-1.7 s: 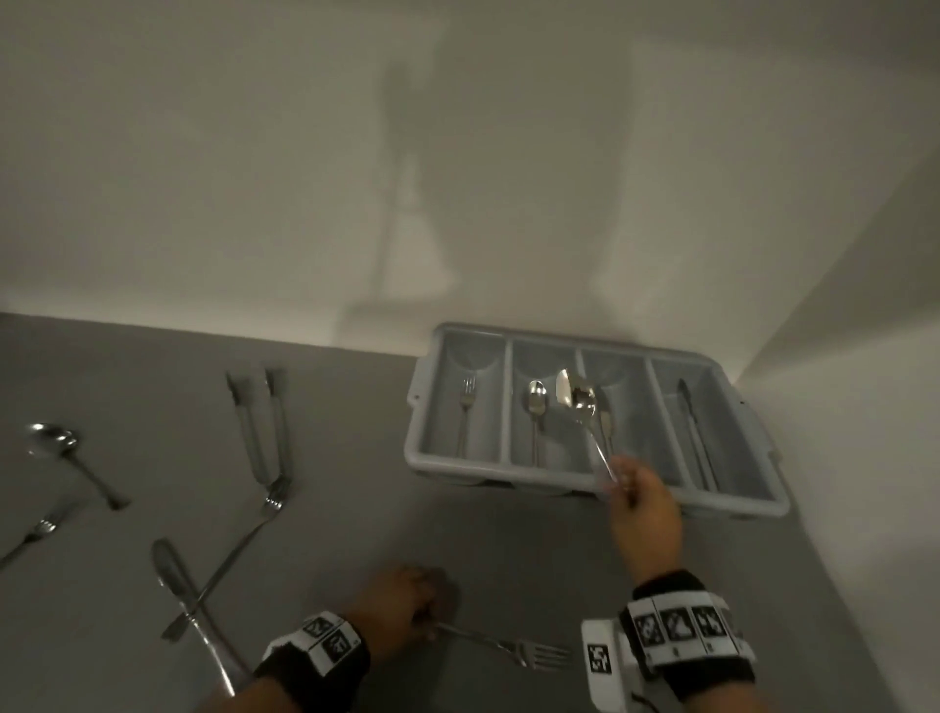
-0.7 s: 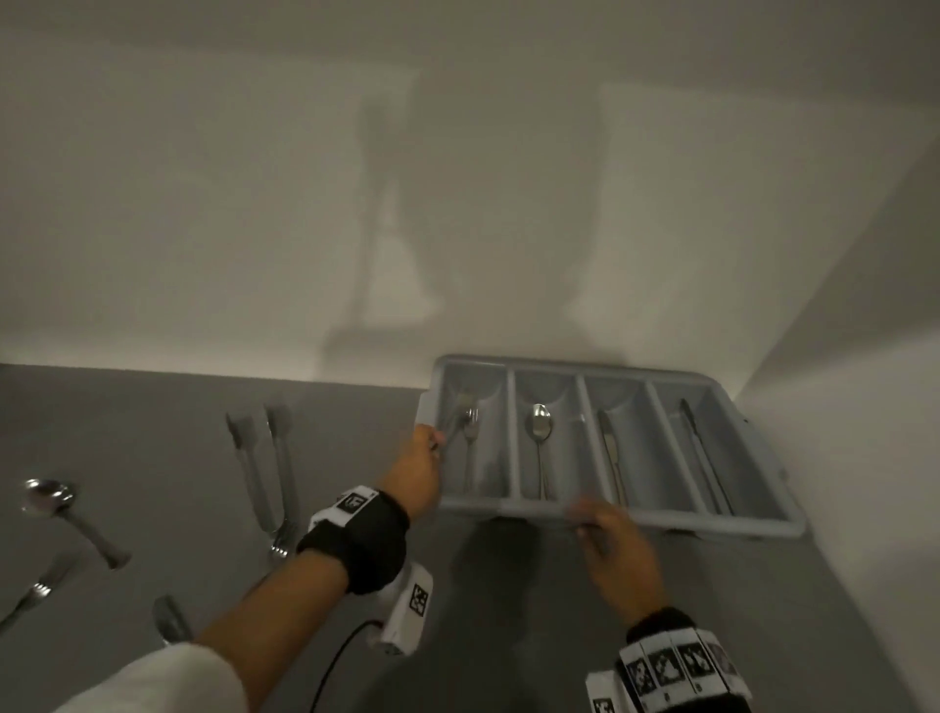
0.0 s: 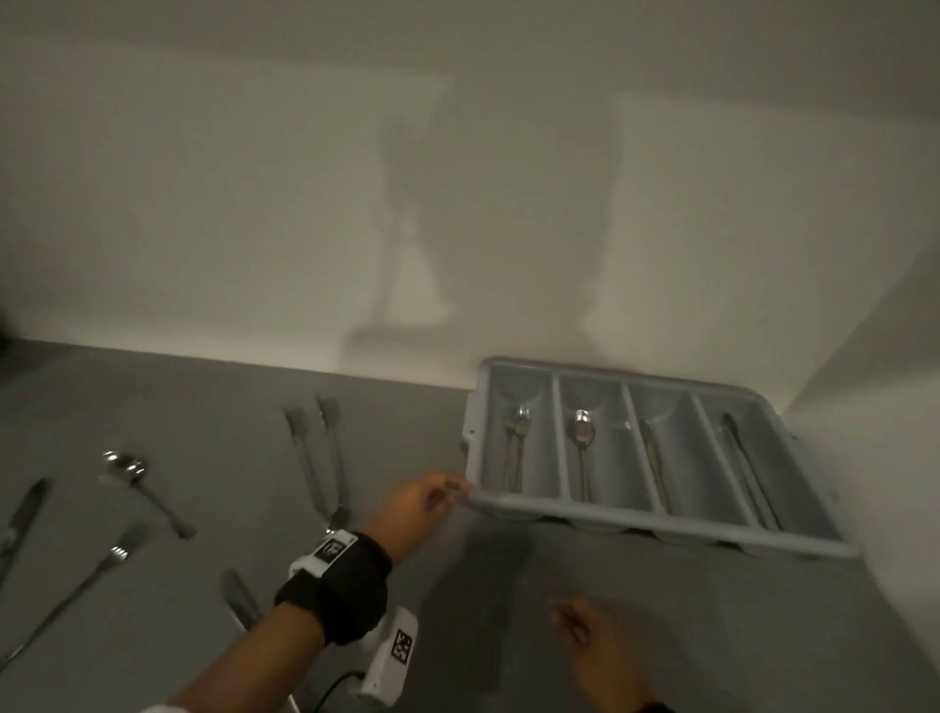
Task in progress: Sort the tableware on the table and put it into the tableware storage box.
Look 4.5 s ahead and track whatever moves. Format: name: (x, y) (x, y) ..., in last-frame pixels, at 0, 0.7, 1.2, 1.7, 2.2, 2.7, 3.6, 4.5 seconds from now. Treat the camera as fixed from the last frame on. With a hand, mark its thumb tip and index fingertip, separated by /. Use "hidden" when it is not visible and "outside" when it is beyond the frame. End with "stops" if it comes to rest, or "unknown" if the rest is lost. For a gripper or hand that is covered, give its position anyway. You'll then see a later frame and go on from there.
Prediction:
metal table knife: (247, 610) (183, 667) (405, 564) (584, 547) (692, 452) (669, 455) (663, 470) (663, 470)
metal fork: (332, 531) (332, 531) (325, 556) (397, 540) (549, 485) (542, 433) (527, 450) hidden
metal tongs: (319, 463) (319, 463) (319, 463) (319, 463) (319, 463) (319, 463) (319, 463) (305, 444)
left hand: (452, 499)/(471, 492) (110, 669)/(130, 655) (307, 600)/(296, 584) (376, 579)/(375, 588) (530, 514)/(542, 505) (542, 449)/(544, 441) (467, 520)/(495, 517) outside/(10, 627)
right hand: (544, 606)/(543, 583) (276, 663)/(276, 672) (464, 600)/(456, 594) (610, 599)/(600, 574) (700, 488)/(685, 466) (658, 490)/(657, 495) (581, 571)/(577, 571) (283, 492)/(315, 466)

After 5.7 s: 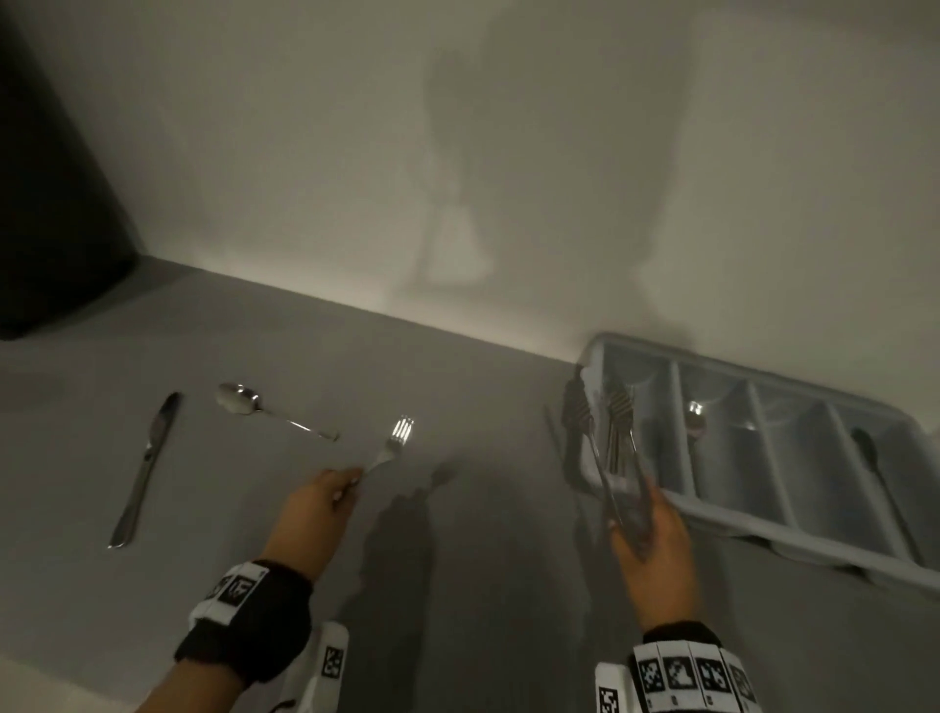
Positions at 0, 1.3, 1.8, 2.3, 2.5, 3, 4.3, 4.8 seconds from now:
metal fork: (374, 463) (696, 430) (671, 439) hidden hidden hidden hidden hidden
metal tongs: (614, 468) (897, 467) (898, 457) hidden hidden hidden (914, 499) (914, 499)
metal table knife: (145, 469) (145, 469) (145, 469) (145, 469) (152, 453) (169, 458) (653, 434) (694, 439)
metal spoon: (273, 413) (273, 413) (273, 413) (273, 413) (282, 414) (286, 425) (773, 457) (685, 442)
left hand: (356, 492)/(365, 475) (697, 455)/(710, 464) (516, 557)/(541, 553) (172, 540)/(193, 526) (132, 515)/(134, 501) (142, 494)/(136, 509) (648, 469)/(644, 486) (693, 495)/(707, 490)
right hand: (607, 526)/(642, 473) (913, 503)/(932, 496) (852, 475)/(863, 450) (416, 455)/(413, 443) (314, 452)/(319, 430) (303, 439)/(311, 438) (797, 510)/(785, 478) (688, 513)/(691, 500)

